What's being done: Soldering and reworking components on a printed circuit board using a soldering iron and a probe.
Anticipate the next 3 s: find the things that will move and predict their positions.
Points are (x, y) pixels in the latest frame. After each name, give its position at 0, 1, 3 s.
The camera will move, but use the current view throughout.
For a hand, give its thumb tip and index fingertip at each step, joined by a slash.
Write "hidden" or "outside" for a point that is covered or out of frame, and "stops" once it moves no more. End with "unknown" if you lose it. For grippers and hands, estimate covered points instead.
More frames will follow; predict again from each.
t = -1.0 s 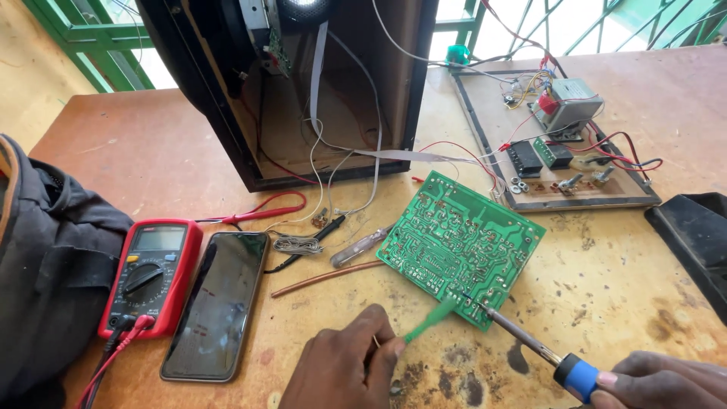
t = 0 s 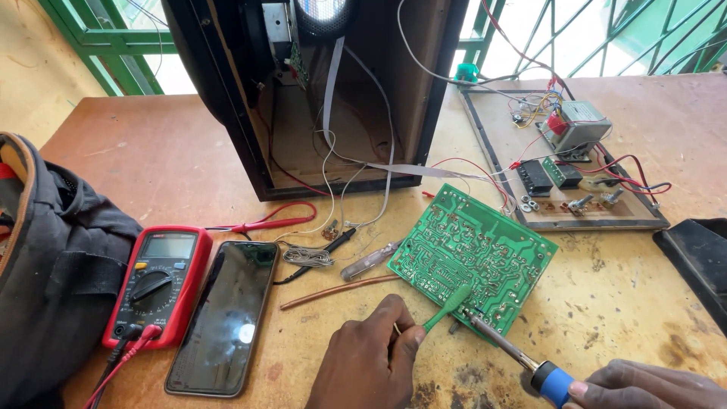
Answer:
green plastic brush tool: (441, 314) (448, 312) (408, 326)
left hand: (417, 329)/(403, 337) (423, 329)/(410, 336) (376, 340)/(365, 346)
right hand: outside/(560, 382) (566, 382)/(592, 398) unknown

